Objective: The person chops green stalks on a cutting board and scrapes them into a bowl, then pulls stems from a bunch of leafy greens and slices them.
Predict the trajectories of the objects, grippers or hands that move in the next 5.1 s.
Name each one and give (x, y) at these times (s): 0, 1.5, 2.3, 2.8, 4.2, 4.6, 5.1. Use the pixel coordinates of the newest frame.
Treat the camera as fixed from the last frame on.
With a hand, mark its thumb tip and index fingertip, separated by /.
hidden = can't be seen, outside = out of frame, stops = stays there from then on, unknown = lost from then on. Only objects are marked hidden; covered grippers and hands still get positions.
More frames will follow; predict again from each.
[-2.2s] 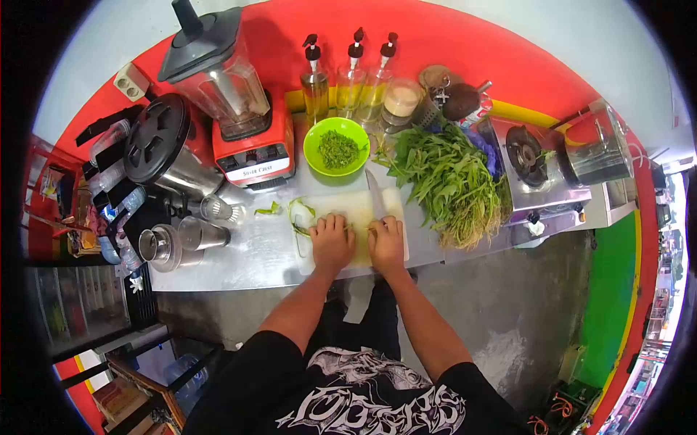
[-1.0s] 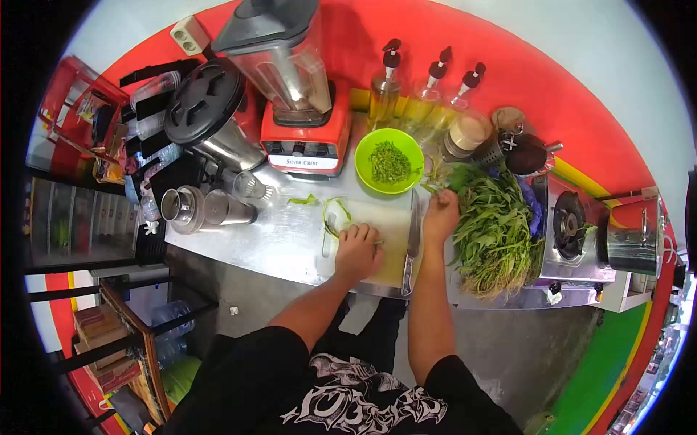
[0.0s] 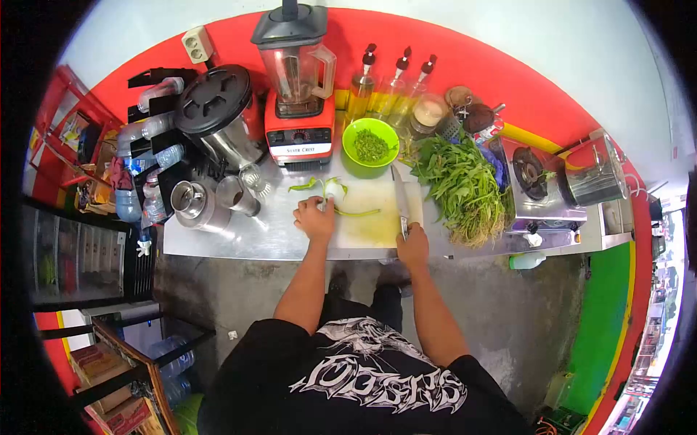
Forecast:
kitchen knife: (401, 202) (386, 192) (367, 192) (351, 177) (354, 198) (364, 194) (362, 199)
long green stalk: (342, 212) (391, 213) (375, 215) (338, 205) (345, 224) (346, 227) (351, 234)
left hand: (331, 200)/(320, 198) (390, 202)/(397, 196) (372, 209)/(378, 209) (331, 207)/(336, 205) (339, 208)/(341, 205) (339, 206)/(342, 202) (350, 216)/(352, 211)
right hand: (399, 232)/(410, 225) (402, 228)/(418, 191) (387, 224)/(391, 200) (365, 202)/(366, 186) (370, 214)/(357, 207) (380, 213)/(362, 206) (375, 218)/(362, 215)

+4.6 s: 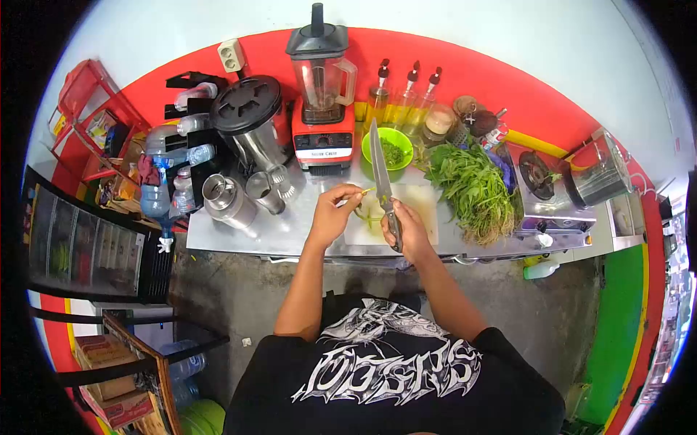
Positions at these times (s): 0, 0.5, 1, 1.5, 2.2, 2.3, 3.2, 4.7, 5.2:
kitchen knife: (382, 185) (381, 189) (367, 181) (359, 197) (376, 211) (386, 210) (423, 220) (404, 220) (409, 211)
long green stalk: (367, 213) (372, 219) (358, 229) (323, 223) (341, 211) (351, 210) (403, 202) (396, 217) (395, 209)
left hand: (361, 194)/(363, 192) (370, 203)/(372, 200) (355, 205)/(356, 202) (316, 201)/(318, 197) (338, 195)/(341, 193) (351, 196)/(354, 193) (385, 206)/(387, 205) (374, 212)/(373, 210) (376, 197)/(379, 197)
right hand: (397, 199)/(381, 195) (393, 204)/(381, 203) (378, 204)/(378, 203) (368, 206)/(368, 210) (383, 213)/(385, 225) (393, 214)/(392, 225) (426, 239)/(428, 235) (408, 238)/(414, 238) (411, 224)/(416, 227)

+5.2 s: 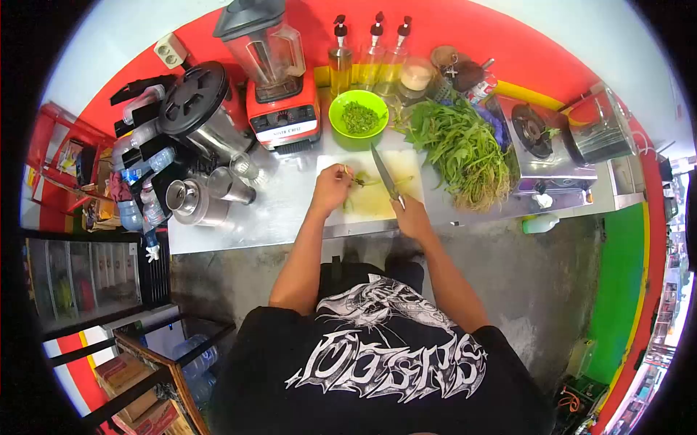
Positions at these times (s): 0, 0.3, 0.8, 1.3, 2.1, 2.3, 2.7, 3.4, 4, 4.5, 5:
kitchen knife: (389, 183) (393, 161) (404, 157) (374, 155) (376, 161) (390, 161) (401, 162) (397, 153) (383, 176) (353, 190) (352, 193)
long green stalk: (372, 183) (383, 180) (383, 180) (356, 189) (359, 194) (376, 199) (387, 199) (366, 172) (350, 158) stops
left hand: (349, 172)/(352, 171) (365, 162)/(369, 159) (368, 168)/(372, 165) (348, 190)/(347, 188) (348, 189)/(346, 186) (347, 192)/(343, 188) (341, 185)/(340, 178) (365, 175)/(373, 175) (355, 158)/(362, 163) (353, 159)/(358, 167) (357, 163)/(361, 170)
right hand: (391, 198)/(398, 199) (389, 188)/(394, 187) (394, 179)/(398, 189) (366, 179)/(370, 187) (371, 183)/(374, 193) (383, 188)/(386, 198) (393, 189)/(396, 199) (378, 173)/(376, 174) (390, 191)/(384, 177) (383, 212)/(380, 183) (383, 214)/(378, 186)

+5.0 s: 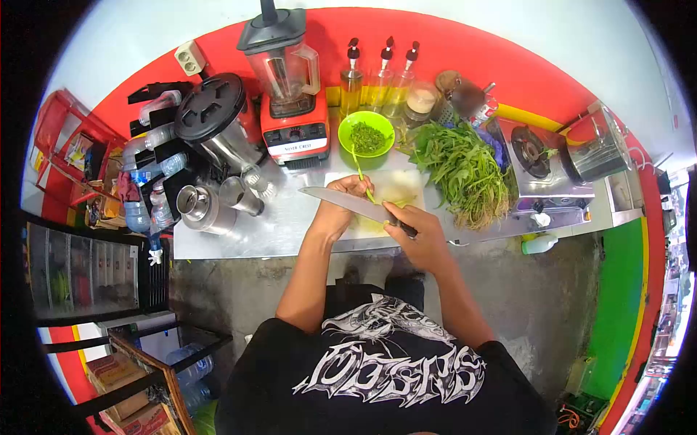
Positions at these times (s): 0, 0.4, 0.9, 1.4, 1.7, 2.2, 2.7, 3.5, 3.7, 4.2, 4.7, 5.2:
kitchen knife: (362, 207) (363, 207) (366, 203) (369, 194) (371, 194) (377, 190) (377, 195) stops
long green stalk: (362, 178) (363, 179) (365, 175) (371, 171) (374, 172) (384, 176) (383, 183) (384, 190) (386, 197) (386, 190) (391, 192) (384, 188)
left hand: (367, 178)/(370, 186) (368, 178)/(372, 187) (370, 175)/(373, 182) (378, 175)/(379, 182) (372, 165)/(378, 174) (384, 182)/(385, 181) (381, 178)/(385, 179) (379, 180)/(385, 180) (380, 182)/(382, 179) (380, 177)/(381, 177) (389, 191)/(390, 188) (383, 180)/(385, 179)
right hand: (390, 227)/(386, 200) (391, 227)/(387, 202) (392, 223)/(389, 199) (393, 215)/(392, 194) (395, 215)/(394, 193) (399, 214)/(401, 191) (401, 219)/(400, 196) (399, 220)/(396, 195) (397, 222)/(396, 197) (402, 224)/(403, 222) (402, 225)/(406, 219) (399, 230)/(402, 218)

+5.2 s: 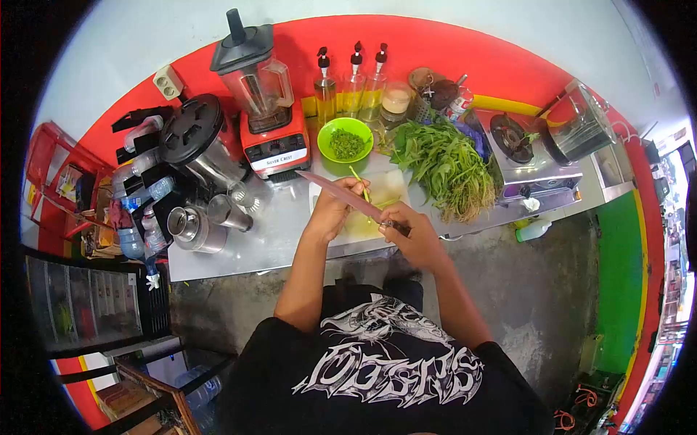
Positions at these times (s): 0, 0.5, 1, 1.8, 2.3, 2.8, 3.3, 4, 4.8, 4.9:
kitchen knife: (356, 201) (354, 205) (355, 207) (358, 199) (357, 196) (357, 198) (363, 195) (352, 185) stops
long green stalk: (364, 190) (360, 193) (365, 200) (368, 192) (369, 193) (372, 197) (378, 197) (370, 192) stops
left hand: (361, 182)/(364, 181) (360, 184)/(360, 186) (363, 189)/(362, 195) (363, 185)/(366, 185) (361, 182)/(364, 182) (364, 184)/(365, 185) (363, 189)/(371, 184) (374, 189)/(370, 199) (367, 191)/(369, 199) (366, 192)/(368, 200)
right hand: (382, 229)/(384, 218) (381, 228)/(383, 216) (385, 231)/(385, 218) (385, 220)/(387, 206) (384, 221)/(386, 207) (385, 220)/(386, 207) (389, 218)/(391, 204) (375, 211)/(384, 185) stops

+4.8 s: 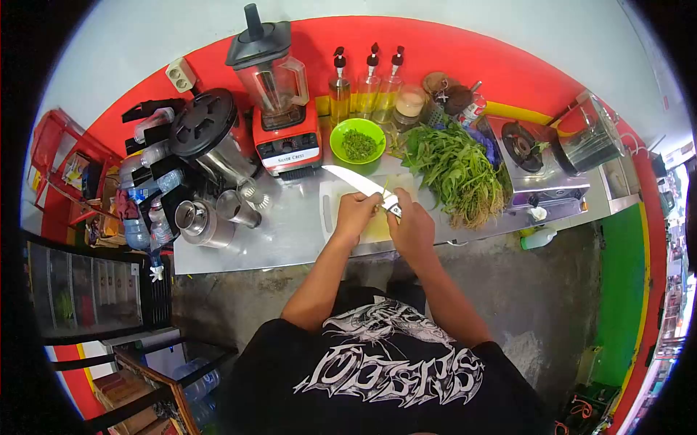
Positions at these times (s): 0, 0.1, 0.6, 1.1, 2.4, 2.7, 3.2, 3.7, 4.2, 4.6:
kitchen knife: (366, 186) (365, 185) (365, 180) (367, 181) (348, 210) (355, 209) (398, 207) (418, 206) (371, 231) (371, 222)
long green stalk: (381, 198) (380, 198) (377, 197) (380, 196) (387, 206) (387, 206) (384, 205) (387, 189) (340, 185) (331, 192)
left hand: (379, 194)/(380, 202) (378, 195)/(379, 203) (374, 194)/(378, 199) (371, 193)/(378, 199) (330, 225)/(330, 216) (334, 224)/(339, 204) (376, 209)/(381, 194) (384, 201)/(383, 197) (341, 193)/(345, 184) (332, 202)/(333, 192)
right hand: (389, 213)/(398, 186) (389, 213)/(398, 187) (387, 207)/(397, 180) (389, 207)/(399, 178) (359, 223)/(358, 212) (365, 222)/(366, 216) (403, 224)/(406, 216) (424, 225)/(424, 217) (376, 227)/(373, 235) (376, 231)/(378, 232)

